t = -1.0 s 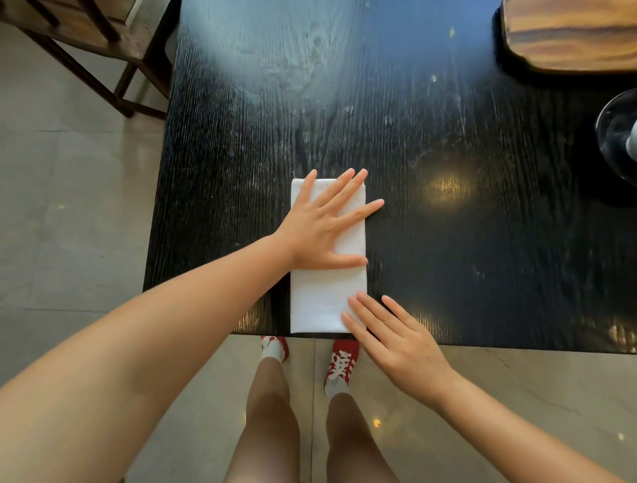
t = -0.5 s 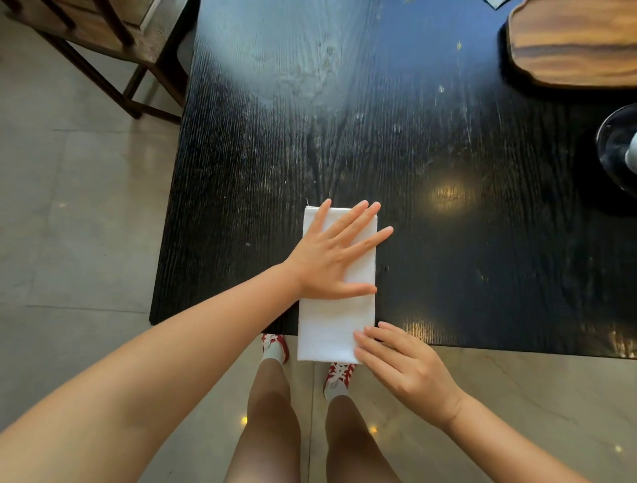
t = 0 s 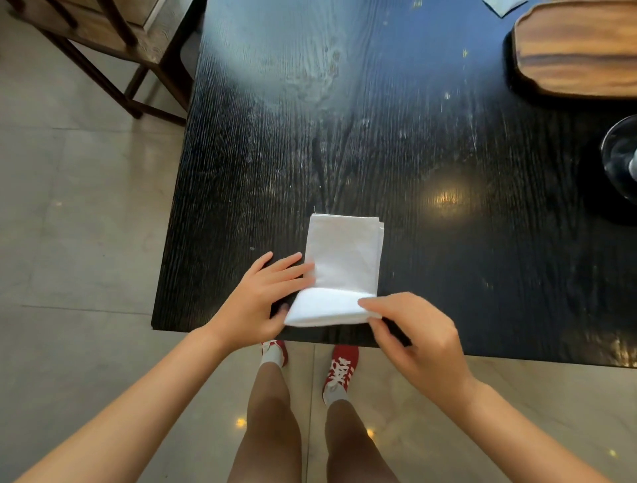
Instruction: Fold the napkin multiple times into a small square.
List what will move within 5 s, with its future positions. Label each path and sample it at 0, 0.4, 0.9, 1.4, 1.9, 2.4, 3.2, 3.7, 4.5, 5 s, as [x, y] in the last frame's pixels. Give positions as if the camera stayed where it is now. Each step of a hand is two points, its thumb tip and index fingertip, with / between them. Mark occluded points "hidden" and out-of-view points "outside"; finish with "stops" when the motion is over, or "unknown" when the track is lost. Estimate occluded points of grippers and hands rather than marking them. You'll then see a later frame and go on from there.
white cloth napkin: [339, 274] [340, 254] [344, 250] [341, 251] [334, 251] [349, 255] [490, 260] [550, 206] [589, 143] outside
left hand: [293, 303]/[314, 277] [310, 266]/[312, 266] [332, 256]/[328, 214] [334, 257]/[329, 218] [314, 234]/[292, 210] [323, 239]/[322, 235] [383, 214]/[374, 206] [427, 171]/[420, 169] [504, 167]/[511, 136] [546, 90]/[557, 59]
right hand: [373, 314]/[366, 300] [375, 228]/[372, 220] [364, 235]/[369, 203] [348, 258]/[358, 218] [350, 256]/[360, 216] [366, 253]/[386, 213] [503, 230]/[493, 222] [552, 197]/[549, 198] [584, 181]/[574, 160] [622, 85]/[603, 73]

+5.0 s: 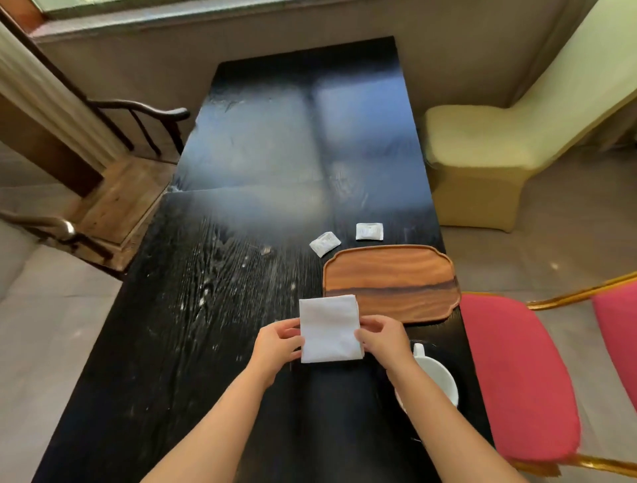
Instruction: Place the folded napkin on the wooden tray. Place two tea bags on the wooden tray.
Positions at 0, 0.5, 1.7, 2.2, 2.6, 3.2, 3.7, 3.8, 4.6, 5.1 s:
white cloth napkin: [330, 329] [367, 277] stops
tea bag sachet: [324, 244] [324, 244] [330, 241] [324, 251] [302, 242] hidden hidden hidden hidden hidden
tea bag sachet: [369, 231] [369, 231] [364, 231] [364, 230] [371, 232] [320, 285] [333, 292] [336, 293] [425, 283] [422, 276]
left hand: [302, 343]/[309, 320] [340, 287]/[343, 273] [325, 240]/[318, 233] [315, 243]/[315, 244] [291, 239]/[297, 241] [308, 289]/[310, 272] [327, 295]/[325, 291] [330, 296]/[328, 291] [403, 293]/[412, 302] [451, 302]/[437, 276]
right hand: [356, 336]/[353, 322] [389, 282]/[392, 272] [366, 233]/[365, 219] [371, 227]/[374, 230] [376, 226]/[370, 226] [320, 277]/[319, 276] [336, 282]/[335, 273] [342, 281]/[337, 280] [432, 266]/[429, 269] [419, 266]/[419, 268]

